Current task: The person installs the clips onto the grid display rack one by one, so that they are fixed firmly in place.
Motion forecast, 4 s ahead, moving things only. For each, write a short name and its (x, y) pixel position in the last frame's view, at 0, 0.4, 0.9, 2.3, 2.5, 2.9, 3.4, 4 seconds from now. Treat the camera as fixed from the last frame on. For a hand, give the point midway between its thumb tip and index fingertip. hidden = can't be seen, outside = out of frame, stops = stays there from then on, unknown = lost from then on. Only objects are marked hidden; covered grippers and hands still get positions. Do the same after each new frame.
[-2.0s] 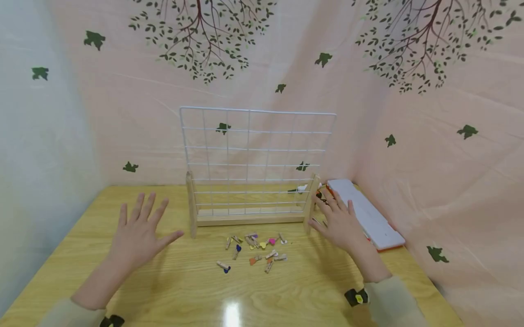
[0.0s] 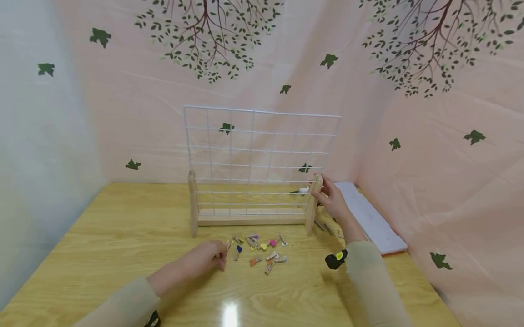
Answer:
blue heart wooden clip: (223, 264) (211, 240) (190, 191) (186, 167) stops
left hand: (225, 264) (218, 245) (192, 192) (181, 163) (185, 170) (218, 216) (231, 241) (232, 243)

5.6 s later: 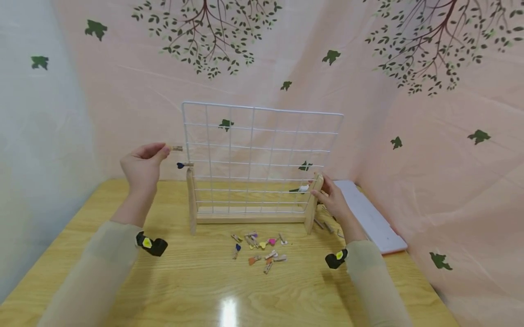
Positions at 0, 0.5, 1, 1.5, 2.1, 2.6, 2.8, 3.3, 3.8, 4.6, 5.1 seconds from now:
blue heart wooden clip: (237, 251) (237, 251) (237, 251) (237, 251) (237, 249) (235, 246) (231, 236) (200, 181) (174, 138) (181, 133) (180, 134)
left hand: (169, 146) (178, 147) (177, 148) (203, 185) (239, 246) (237, 247) (233, 236) (199, 179) (168, 135) (174, 130) (204, 165)

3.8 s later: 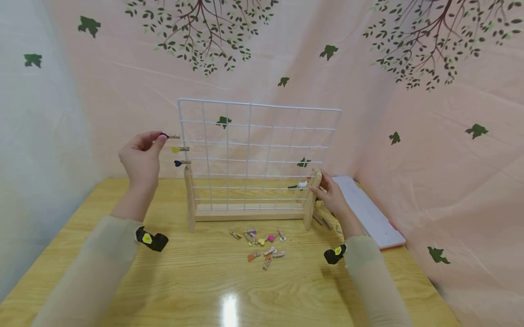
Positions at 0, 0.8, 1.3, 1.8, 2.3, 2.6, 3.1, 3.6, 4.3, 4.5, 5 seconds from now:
yellow heart wooden clip: (235, 235) (235, 235) (235, 235) (235, 235) (236, 236) (235, 236) (220, 223) (196, 168) (170, 113) (175, 113) (174, 113)
left hand: (165, 134) (170, 128) (201, 163) (238, 221) (241, 238) (240, 240) (226, 226) (195, 163) (162, 109) (167, 109) (168, 110)

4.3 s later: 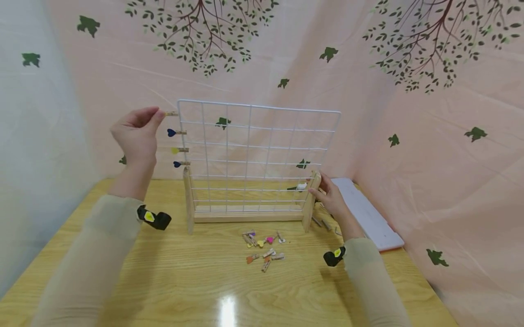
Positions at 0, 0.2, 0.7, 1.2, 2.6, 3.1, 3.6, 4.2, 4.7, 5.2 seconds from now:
orange heart wooden clip: (252, 259) (252, 259) (252, 259) (252, 259) (242, 233) (196, 140) (189, 91) (193, 97) stops
left hand: (162, 110) (167, 110) (168, 110) (226, 183) (242, 233) (199, 135) (190, 77) (195, 85) (218, 117) (250, 218)

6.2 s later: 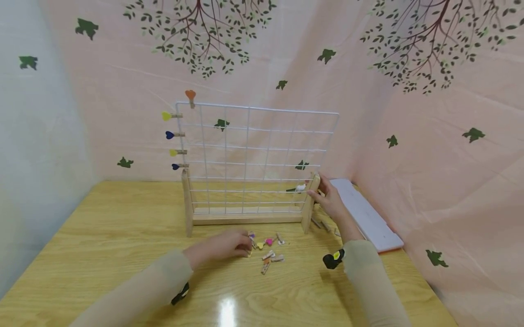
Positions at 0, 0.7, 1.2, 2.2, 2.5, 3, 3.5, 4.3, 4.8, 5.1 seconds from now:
yellow heart wooden clip: (249, 250) (237, 212) (214, 137) (216, 101) stops
purple heart wooden clip: (251, 236) (251, 236) (251, 236) (251, 236) (251, 236) (251, 236) (250, 235) (243, 219) (244, 189) (236, 145)
left hand: (251, 254) (240, 213) (214, 133) (218, 93) (217, 92) (244, 201) (248, 235) (247, 221) (247, 187) (241, 141)

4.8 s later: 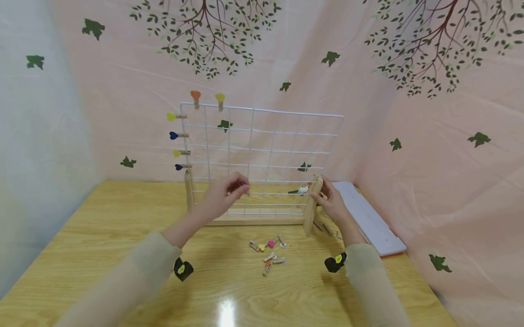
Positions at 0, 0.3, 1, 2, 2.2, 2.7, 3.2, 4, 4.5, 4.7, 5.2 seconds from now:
purple heart wooden clip: (246, 190) (240, 146) (240, 98) (243, 103) stops
left hand: (250, 188) (245, 142) (246, 85) (215, 116) (200, 155) (188, 194) (192, 193) stops
right hand: (313, 183) (313, 183) (314, 183) (313, 183) (313, 184) (313, 183) (314, 184) (289, 224) (281, 243) (281, 243) (283, 232)

